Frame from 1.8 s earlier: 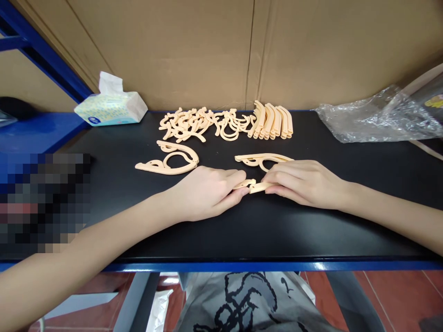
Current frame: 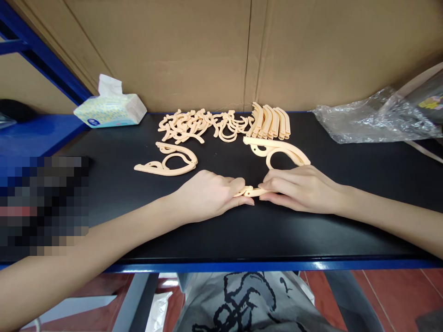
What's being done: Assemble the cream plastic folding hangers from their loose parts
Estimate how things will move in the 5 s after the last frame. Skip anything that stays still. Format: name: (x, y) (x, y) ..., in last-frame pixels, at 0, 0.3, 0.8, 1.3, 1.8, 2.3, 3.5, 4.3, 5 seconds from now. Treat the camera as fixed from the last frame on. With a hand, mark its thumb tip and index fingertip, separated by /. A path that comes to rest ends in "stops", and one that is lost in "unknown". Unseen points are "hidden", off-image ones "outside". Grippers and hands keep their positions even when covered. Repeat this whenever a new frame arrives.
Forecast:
cream plastic folding hanger: (282, 148) (280, 149) (281, 149) (279, 149) (278, 149) (277, 149) (274, 153) stops
left hand: (257, 203)/(230, 197) (257, 206)/(229, 197) (253, 203)/(228, 197) (254, 204)/(227, 197) (251, 203)/(226, 198) (251, 204)/(227, 198) (250, 202)/(227, 198) stops

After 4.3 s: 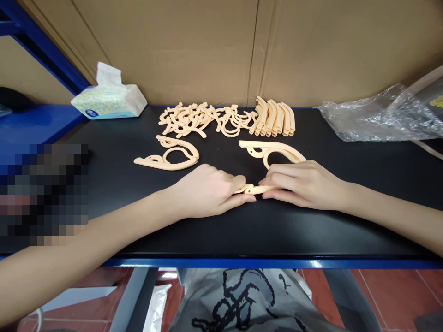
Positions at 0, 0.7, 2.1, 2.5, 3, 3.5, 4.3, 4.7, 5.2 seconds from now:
cream plastic folding hanger: (279, 148) (278, 148) (274, 155) stops

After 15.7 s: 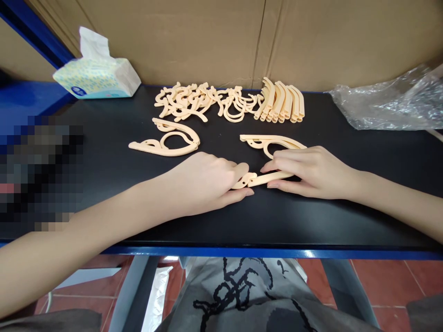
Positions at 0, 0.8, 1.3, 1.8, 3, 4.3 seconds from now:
right hand: (271, 185)/(266, 175) (270, 185)/(266, 176) (270, 184)/(265, 174) (270, 185)/(265, 175) (270, 183)/(265, 174) (280, 175)/(274, 170)

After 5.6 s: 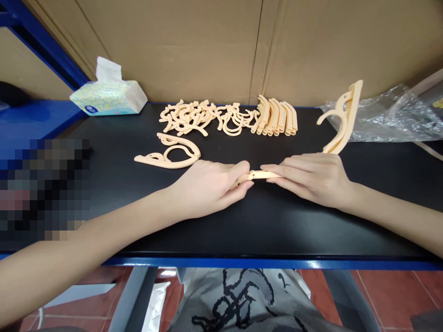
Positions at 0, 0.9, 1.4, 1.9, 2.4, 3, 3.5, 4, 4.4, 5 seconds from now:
cream plastic folding hanger: (331, 148) (315, 159) (313, 160) (312, 162) (307, 162) (282, 177) (280, 160) (274, 162) (271, 172) (270, 180)
small cream hanger end piece: (243, 179) (242, 184) (245, 184) (247, 185) (233, 174) (214, 160) (220, 172) (227, 184) hidden hidden
left hand: (249, 182)/(233, 187) (252, 191)/(237, 185) (252, 190)/(239, 186) (251, 190)/(239, 185) (250, 191)/(236, 192) (245, 194)/(246, 196) (242, 174)/(242, 180) (242, 184)/(253, 175) (241, 181)/(258, 180) (238, 185)/(256, 171)
right hand: (272, 177)/(263, 168) (271, 186)/(267, 181) (269, 189)/(268, 185) (269, 190)/(265, 187) (269, 195)/(266, 194) (265, 196)/(263, 181) (267, 171)/(268, 157) (278, 163)/(270, 154) (282, 169)/(265, 171) (278, 160)/(271, 157)

